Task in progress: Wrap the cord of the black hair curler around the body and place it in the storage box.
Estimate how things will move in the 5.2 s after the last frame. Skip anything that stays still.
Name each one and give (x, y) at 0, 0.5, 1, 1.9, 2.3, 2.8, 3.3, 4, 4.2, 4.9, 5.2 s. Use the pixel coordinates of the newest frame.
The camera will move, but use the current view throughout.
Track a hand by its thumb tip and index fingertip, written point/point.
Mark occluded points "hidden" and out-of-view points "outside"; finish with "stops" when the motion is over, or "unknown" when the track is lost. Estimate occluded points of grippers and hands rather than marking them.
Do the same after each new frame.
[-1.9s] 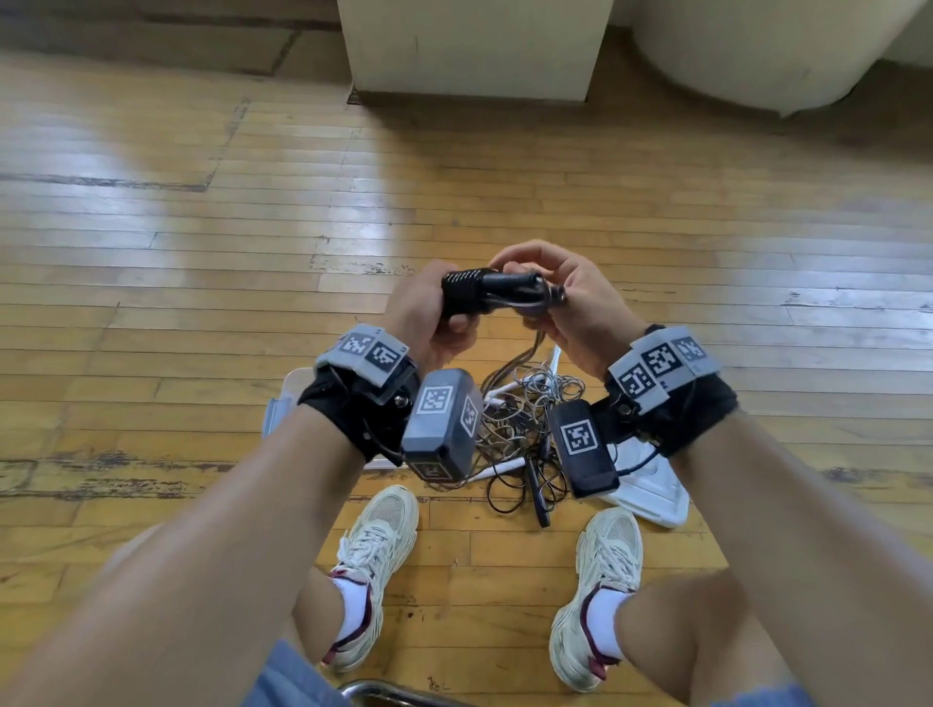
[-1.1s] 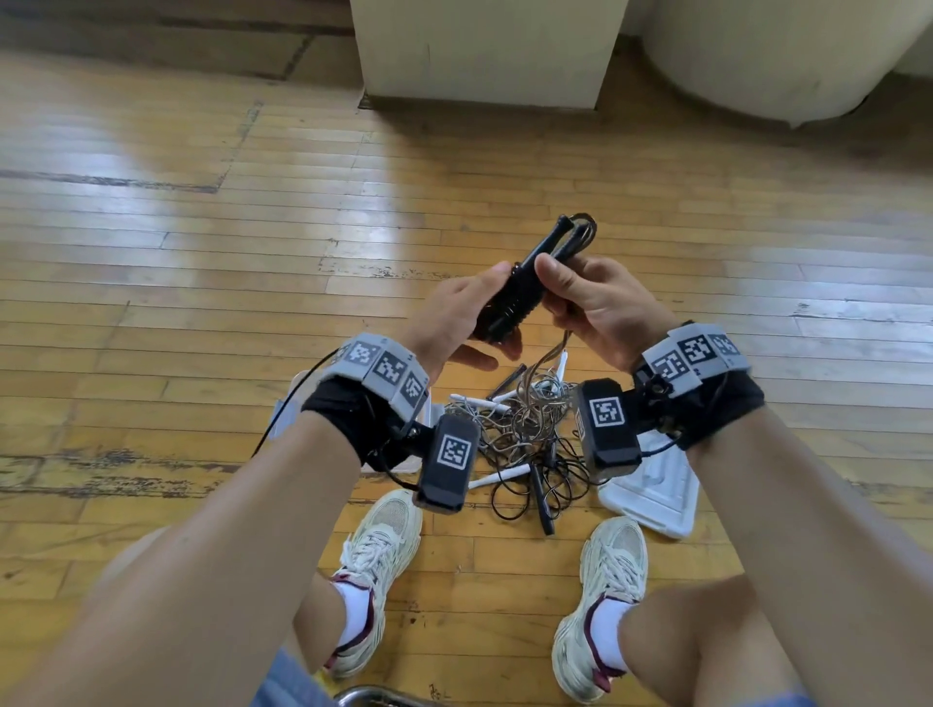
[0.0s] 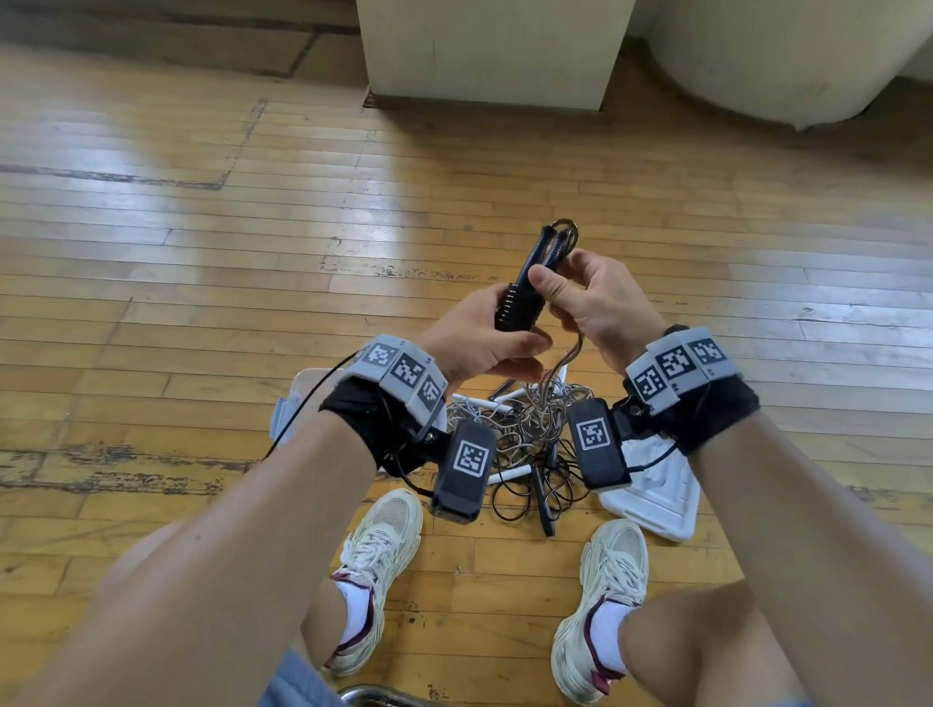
black hair curler with cord: (528, 286) (516, 287) (532, 286) (517, 292) (531, 292) (514, 284) (505, 287) (520, 293) (519, 297) (526, 302) (517, 283)
left hand: (548, 344)/(543, 310) (500, 331)/(503, 310) (530, 311)/(515, 300) (510, 314)/(508, 286) (531, 310)/(510, 287) (513, 300)/(505, 274) (504, 311)/(492, 282) (524, 293)/(515, 301) (513, 294)/(522, 296) (529, 327)/(520, 280) (520, 302)/(520, 298)
right hand: (533, 270)/(534, 275) (522, 302)/(518, 323) (532, 274)/(535, 309) (523, 294)/(516, 318) (540, 265)/(539, 306) (521, 303)/(515, 323) (514, 297)/(507, 320) (529, 281)/(519, 305) (527, 284)/(520, 313) (536, 297)/(536, 324) (534, 283)/(526, 299)

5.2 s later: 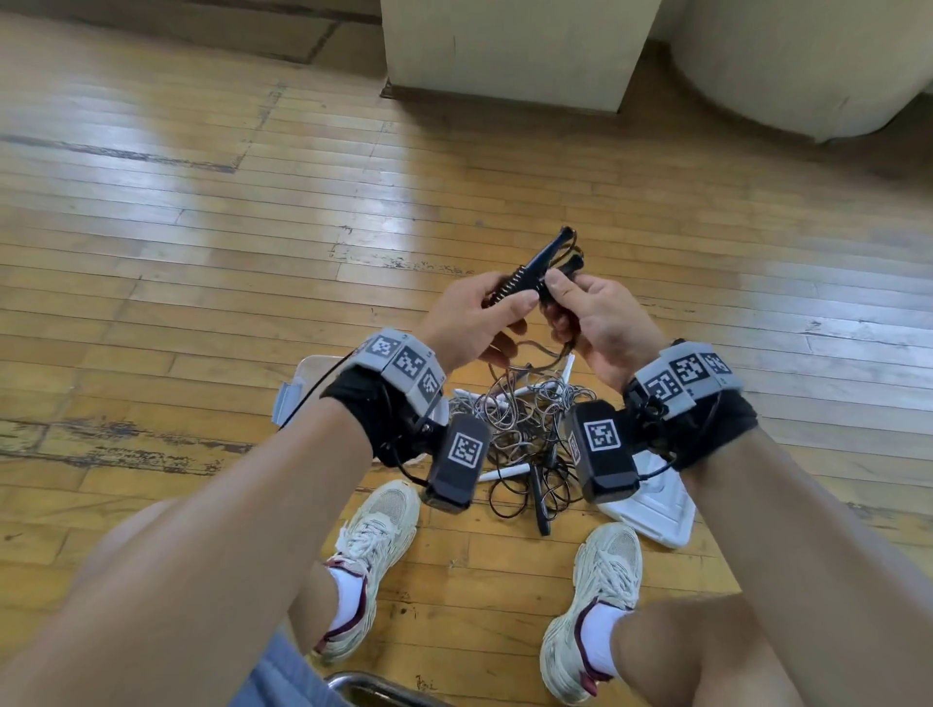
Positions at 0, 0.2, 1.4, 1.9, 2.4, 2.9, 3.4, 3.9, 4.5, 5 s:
black hair curler with cord: (529, 278) (520, 275) (498, 351) (507, 348) (516, 305) (520, 302) (514, 295) (534, 300) (523, 294) (526, 289)
left hand: (531, 297)/(531, 293) (521, 294)/(525, 268) (488, 370)/(518, 337) (516, 325)/(505, 354) (519, 309)/(512, 288) (515, 315)/(525, 269) (514, 314)/(507, 279) (525, 294)/(513, 287) (532, 275)/(531, 275) (518, 303)/(522, 272)
right hand: (546, 279)/(537, 295) (544, 298)/(531, 304) (509, 371)/(505, 329) (516, 357)/(518, 338) (548, 325)/(554, 321) (545, 319)/(537, 324) (522, 309)/(514, 325) (535, 274)/(537, 312) (537, 308)/(528, 313) (535, 308)/(531, 317)

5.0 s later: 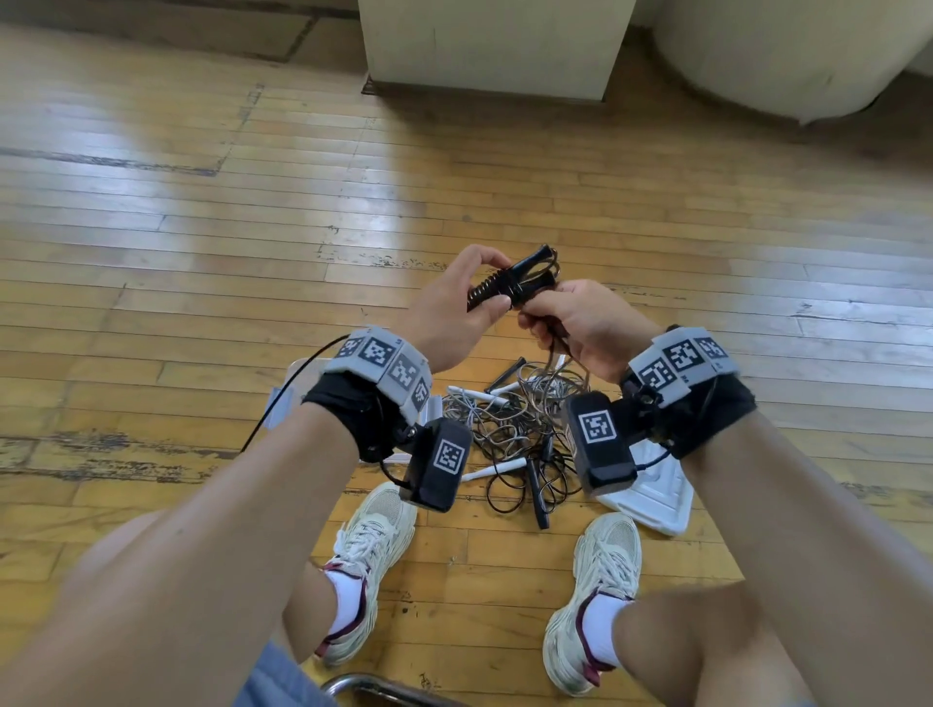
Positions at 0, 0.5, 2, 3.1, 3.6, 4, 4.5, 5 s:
left hand: (504, 297)/(506, 266) (515, 319)/(504, 270) (513, 295)/(510, 277) (512, 292)/(506, 282) (526, 302)/(516, 283) (510, 303)/(499, 277) (519, 306)/(496, 273) (501, 297)/(491, 264)
right hand: (521, 302)/(517, 311) (526, 266)/(518, 302) (528, 348)/(521, 306) (515, 340)/(511, 314) (526, 306)/(520, 322) (519, 310)/(518, 322) (510, 275)/(518, 307) (517, 308)/(503, 317)

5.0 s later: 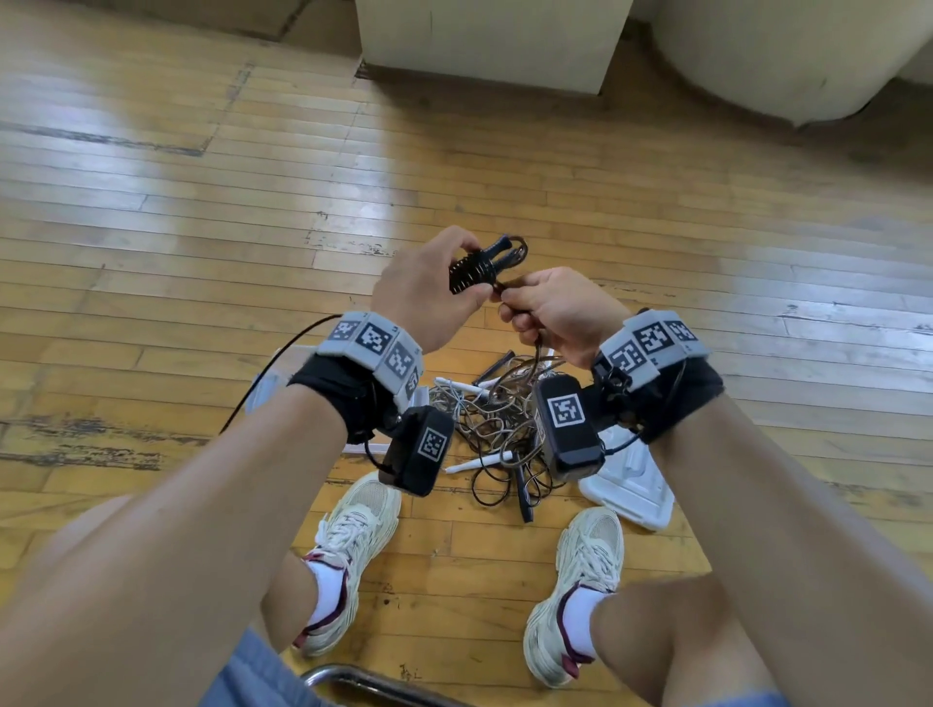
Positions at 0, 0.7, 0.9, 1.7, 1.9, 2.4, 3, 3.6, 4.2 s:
black hair curler with cord: (483, 267) (502, 280) (501, 270) (508, 281) (499, 270) (492, 269) (487, 273) (510, 271) (497, 289)
left hand: (489, 283)/(480, 249) (502, 277)/(502, 280) (498, 277)/(506, 271) (498, 306)/(509, 257) (507, 282)/(502, 266) (499, 283)/(499, 257) (491, 296)/(485, 257) (522, 297)/(518, 261) (513, 279)/(525, 276)
right hand: (505, 296)/(491, 305) (509, 257)/(513, 289) (506, 258)/(508, 292) (521, 251)/(518, 289) (514, 254)/(515, 288) (508, 261)/(506, 288) (501, 285)/(492, 297) (527, 249)/(515, 277) (522, 297)/(513, 310)

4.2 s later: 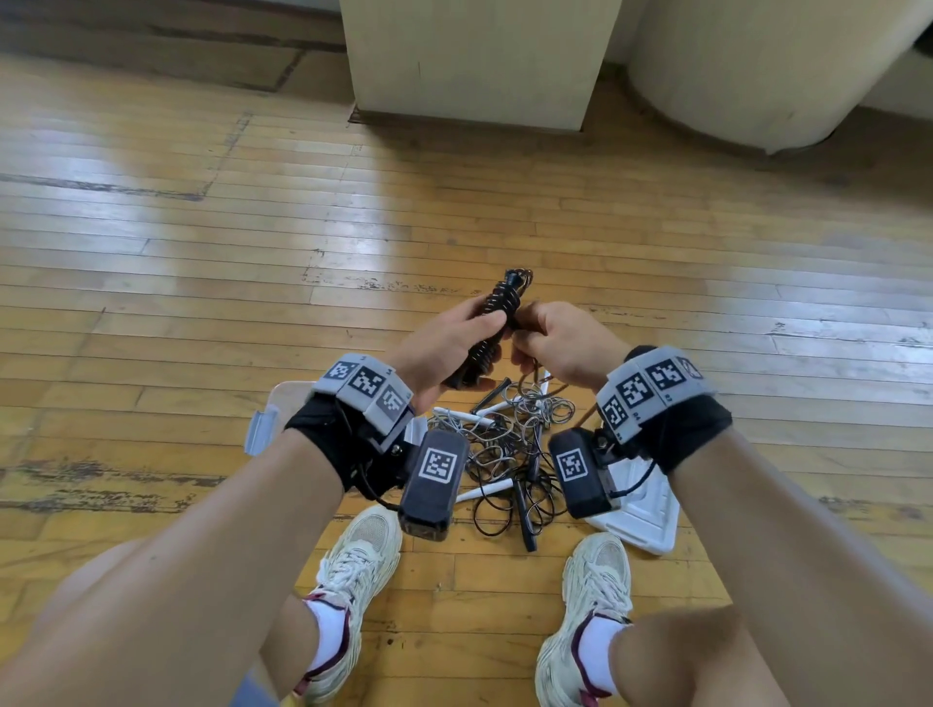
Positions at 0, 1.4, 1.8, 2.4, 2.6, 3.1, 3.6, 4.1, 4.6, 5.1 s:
black hair curler with cord: (490, 325) (384, 291) (371, 297) (440, 310) (502, 314) (524, 306) (511, 298) (480, 299) (501, 304) (490, 285)
left hand: (504, 316)/(516, 312) (391, 289)/(379, 282) (382, 296)/(368, 290) (451, 308)/(441, 302) (514, 310)/(503, 294) (533, 331)/(518, 290) (506, 333)/(492, 272) (491, 338)/(485, 327) (502, 325)/(496, 305) (490, 310)/(479, 251)
right hand: (515, 332)/(506, 345) (594, 328)/(600, 348) (580, 350)/(598, 357) (626, 349)/(629, 347) (547, 338)/(546, 318) (537, 331)/(525, 342) (516, 298)/(516, 329) (506, 315)/(495, 333) (504, 292)/(505, 325) (503, 314)/(489, 324)

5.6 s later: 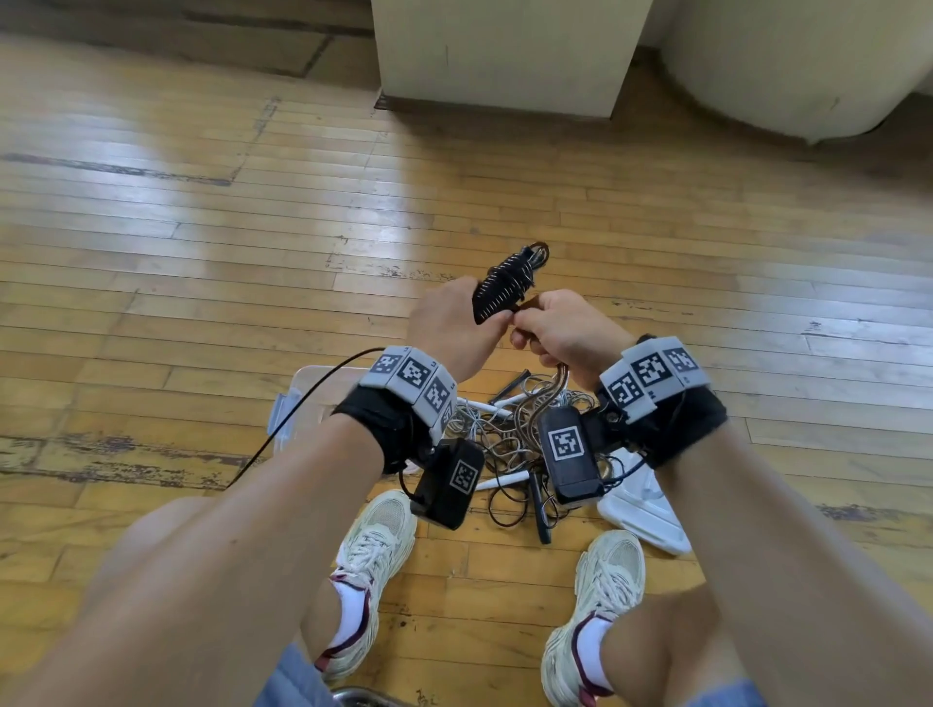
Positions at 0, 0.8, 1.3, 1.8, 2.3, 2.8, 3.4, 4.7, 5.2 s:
black hair curler with cord: (504, 286) (516, 294) (509, 290) (507, 289) (508, 295) (489, 279) (510, 298) (476, 295) (467, 288)
left hand: (509, 308)/(490, 301) (506, 294)/(514, 310) (503, 302)/(506, 291) (498, 316)/(493, 271) (510, 287)/(492, 273) (496, 291)/(492, 280) (511, 331)/(494, 281) (494, 275)/(488, 283) (497, 299)/(468, 278)
right hand: (517, 316)/(507, 327) (513, 280)/(516, 322) (520, 318)/(507, 331) (519, 318)/(514, 318) (515, 266)/(523, 308) (527, 310)/(513, 321) (516, 275)/(521, 311) (520, 308)/(513, 331) (509, 301)/(504, 302)

